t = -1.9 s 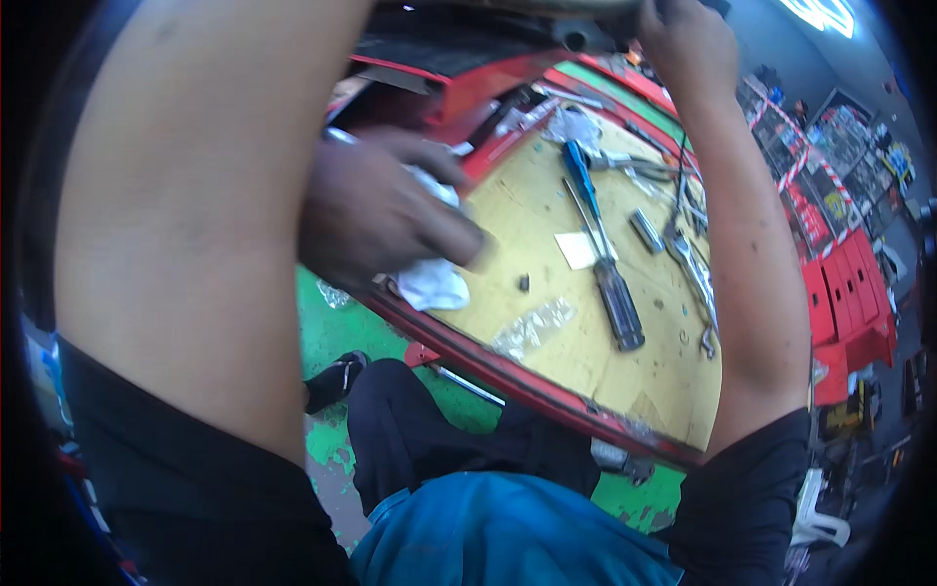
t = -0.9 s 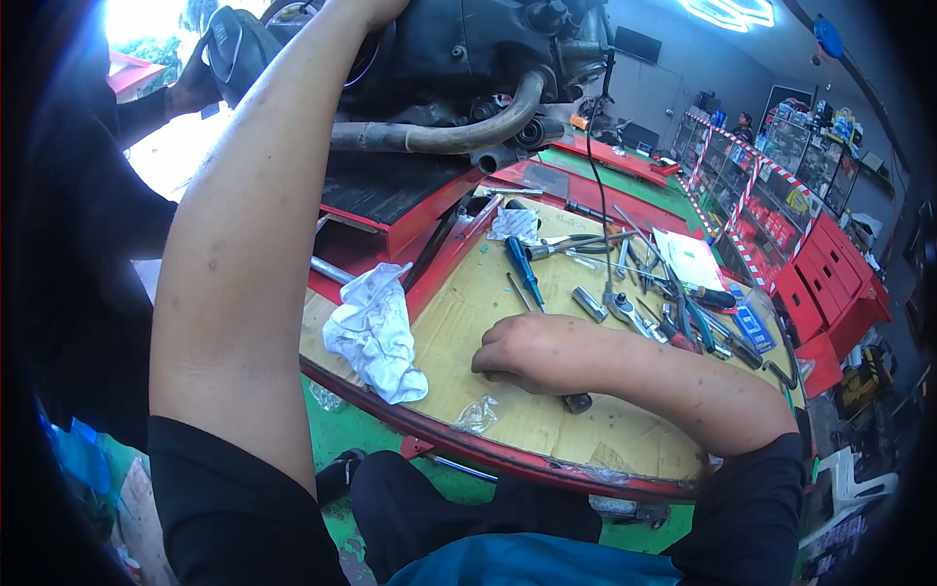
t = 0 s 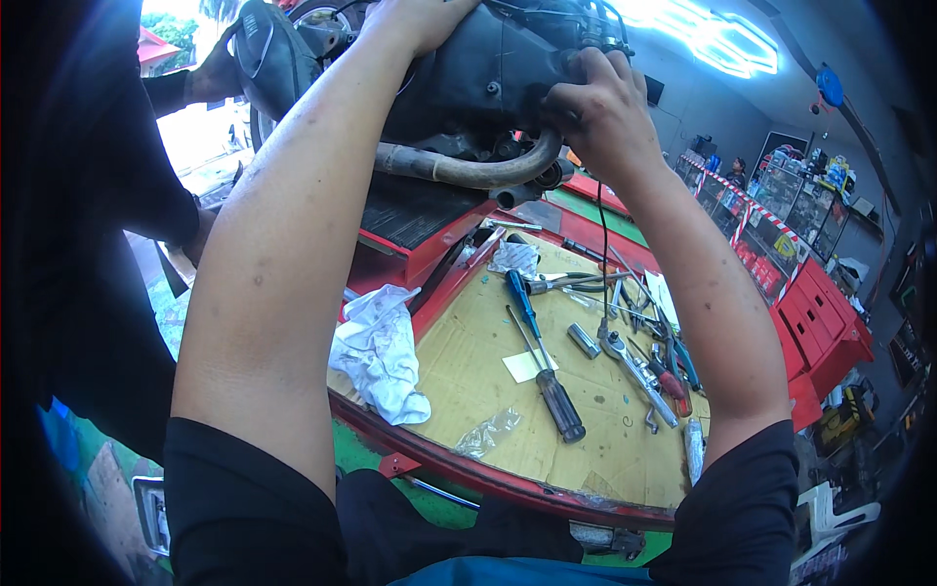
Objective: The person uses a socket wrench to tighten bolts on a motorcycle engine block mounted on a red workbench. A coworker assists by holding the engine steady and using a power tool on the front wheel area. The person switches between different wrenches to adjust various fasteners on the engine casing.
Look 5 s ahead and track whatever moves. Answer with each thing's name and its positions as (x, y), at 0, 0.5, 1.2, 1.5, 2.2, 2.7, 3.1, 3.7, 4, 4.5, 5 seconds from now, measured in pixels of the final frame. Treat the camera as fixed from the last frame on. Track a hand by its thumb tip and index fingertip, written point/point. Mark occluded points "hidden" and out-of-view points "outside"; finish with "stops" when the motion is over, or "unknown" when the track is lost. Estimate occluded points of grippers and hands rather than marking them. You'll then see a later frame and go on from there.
left hand: outside outside (437, 3)/outside unknown
right hand: (559, 114)/(554, 103) (564, 115)/(560, 109) (512, 113)/(512, 115) (523, 106)/(520, 108) (521, 103)/(519, 106) (521, 105)/(521, 108) (538, 109)/(540, 113) (534, 101)/(538, 105) (549, 99)/(551, 104) (542, 107)/(546, 107) (559, 110)/(551, 101)

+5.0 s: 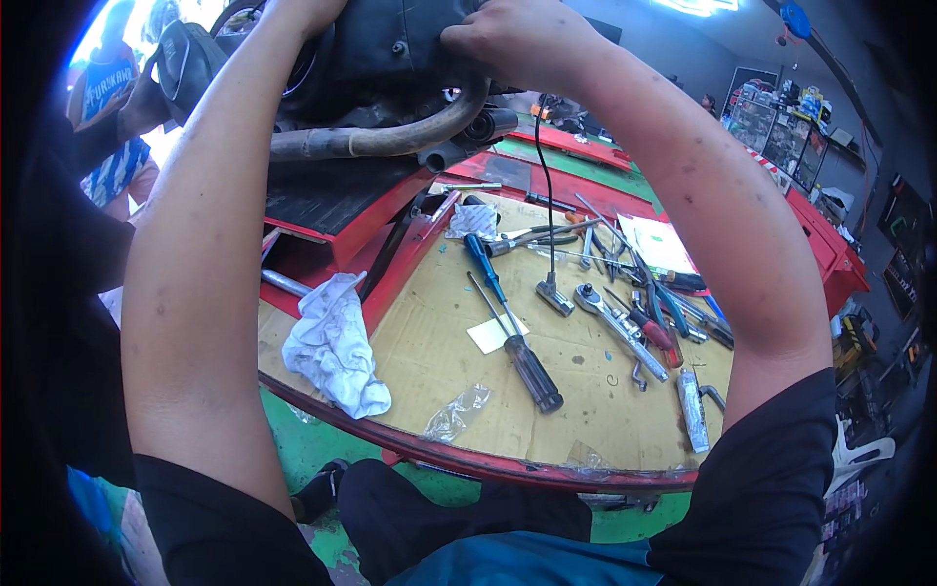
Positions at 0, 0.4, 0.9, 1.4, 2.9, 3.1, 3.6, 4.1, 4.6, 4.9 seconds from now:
chrome L-shaped socket wrench: (471, 186) (471, 186) (471, 186) (471, 186) (467, 187) (511, 151) (660, 98) (423, 55) (407, 83) (391, 98)
right hand: (486, 57)/(476, 50) (488, 59)/(483, 51) (489, 63)/(484, 53) (493, 67)/(485, 56) (486, 187)/(482, 180) (519, 149)/(514, 137) (671, 95)/(671, 81) (515, 179)/(517, 113) (455, 191)/(450, 150) (449, 186)/(458, 146)

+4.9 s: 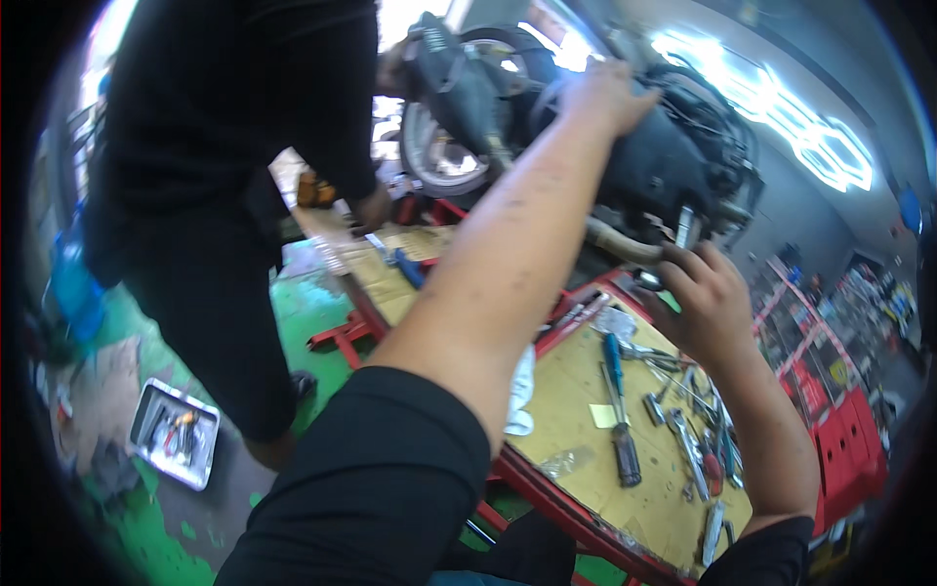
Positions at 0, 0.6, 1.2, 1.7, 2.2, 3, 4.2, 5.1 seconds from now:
chrome L-shaped socket wrench: (682, 239) (679, 235) (681, 234) (681, 235) (679, 233) (669, 234) (666, 238) (663, 218)
left hand: (660, 95)/(622, 68) (663, 94)/(627, 70) (660, 95)/(624, 70) (658, 96)/(623, 66) (656, 95)/(623, 70) (651, 93)/(613, 70) (646, 92)/(613, 73) (638, 88)/(604, 66)
right hand: (649, 296)/(669, 273) (681, 278)/(656, 264) (681, 304)/(663, 272) (673, 312)/(665, 277) (660, 320)/(658, 284) (615, 283)/(633, 262) (623, 266)/(638, 265) (615, 265)/(627, 261)

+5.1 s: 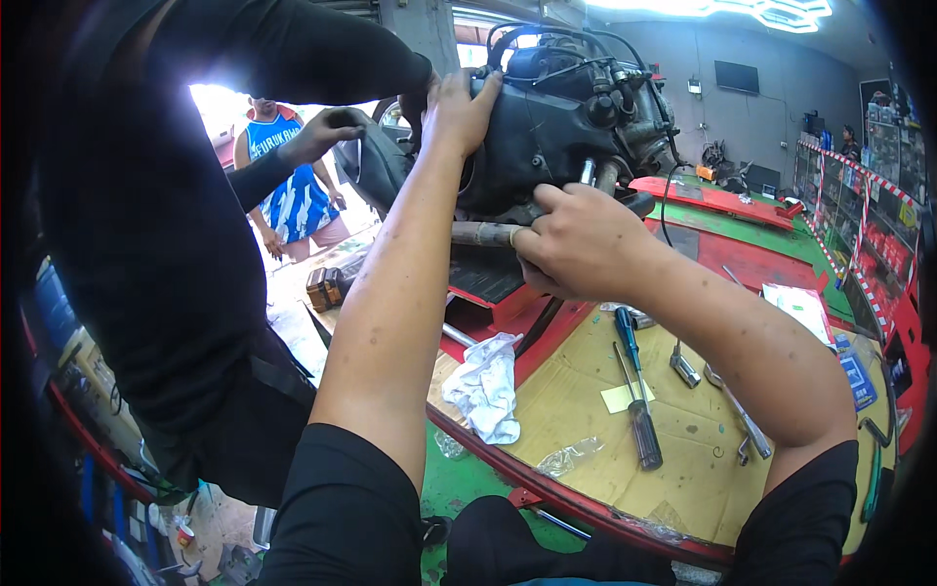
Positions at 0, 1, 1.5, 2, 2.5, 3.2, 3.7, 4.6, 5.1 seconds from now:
chrome L-shaped socket wrench: (586, 179) (583, 179) (577, 181) (574, 236) (698, 314) (740, 302) (725, 316) (718, 325) (673, 265)
right hand: (530, 257)/(546, 246) (508, 239)/(528, 241) (519, 223)/(542, 242) (532, 353)/(569, 347) (647, 442)/(695, 444) (705, 427)/(740, 431) (699, 430)/(736, 433) (687, 434)/(731, 436) (647, 381)/(691, 374)

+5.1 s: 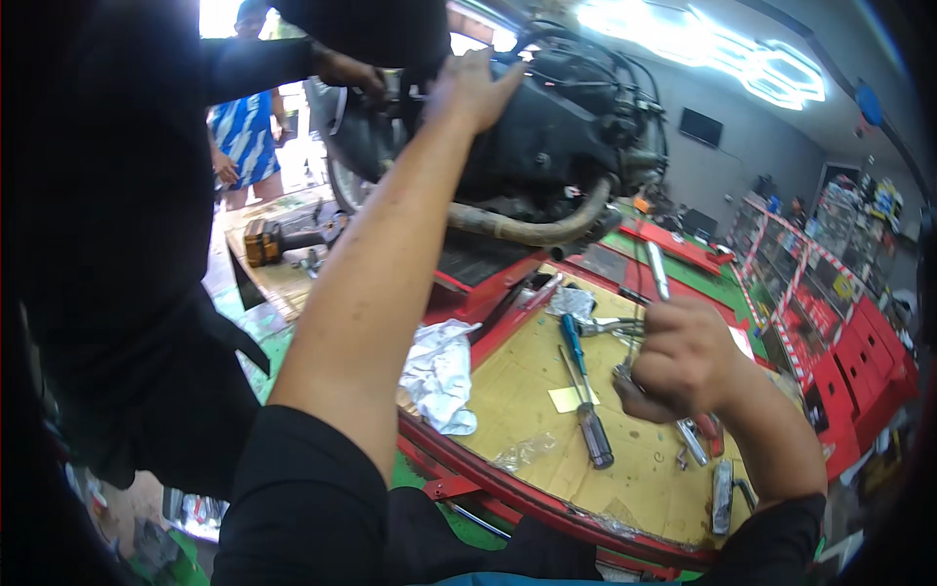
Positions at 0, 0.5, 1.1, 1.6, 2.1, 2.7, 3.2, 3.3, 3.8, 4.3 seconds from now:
chrome L-shaped socket wrench: (660, 283) (618, 227) (604, 238) (604, 233) (603, 232) (604, 224) (601, 228) (600, 230) (605, 234) (605, 220)
right hand: (621, 383)/(665, 380) (575, 303)/(604, 304) (543, 304)/(576, 290) (583, 312)/(579, 287) (581, 311)/(581, 290) (576, 308)/(574, 281) (561, 301)/(571, 281) (563, 305)/(576, 288) (554, 292)/(569, 275) (579, 299)/(564, 288)

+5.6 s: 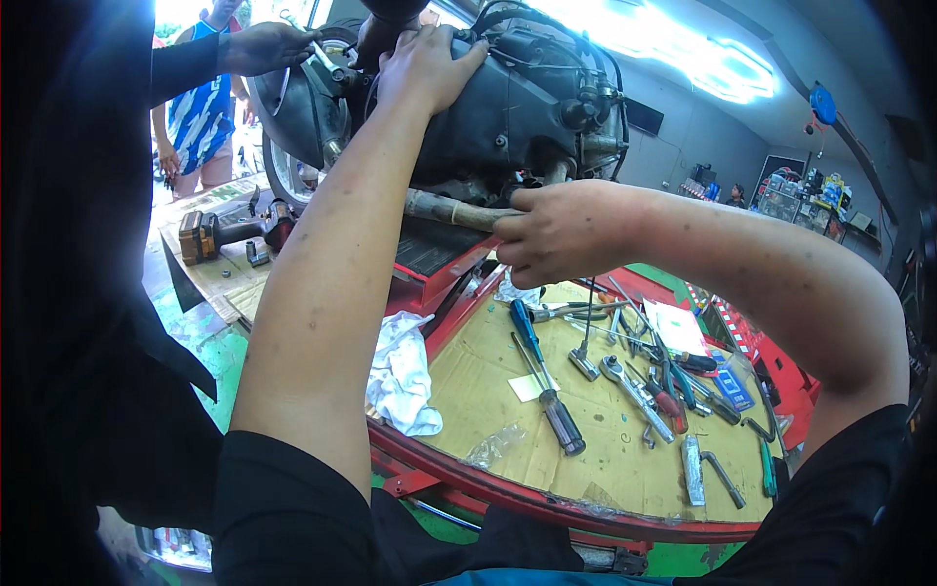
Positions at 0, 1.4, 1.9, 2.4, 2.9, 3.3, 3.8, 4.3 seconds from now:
chrome L-shaped socket wrench: (524, 179) (531, 291) (572, 189) (567, 180) (572, 188) (576, 194) (572, 205) (565, 205)
right hand: (542, 268)/(538, 261) (546, 322)/(541, 293) (596, 214)/(572, 197) (593, 198)/(596, 204) (582, 191)/(588, 195) (595, 203)/(603, 201) (569, 214)/(586, 218) (559, 217)/(564, 215)

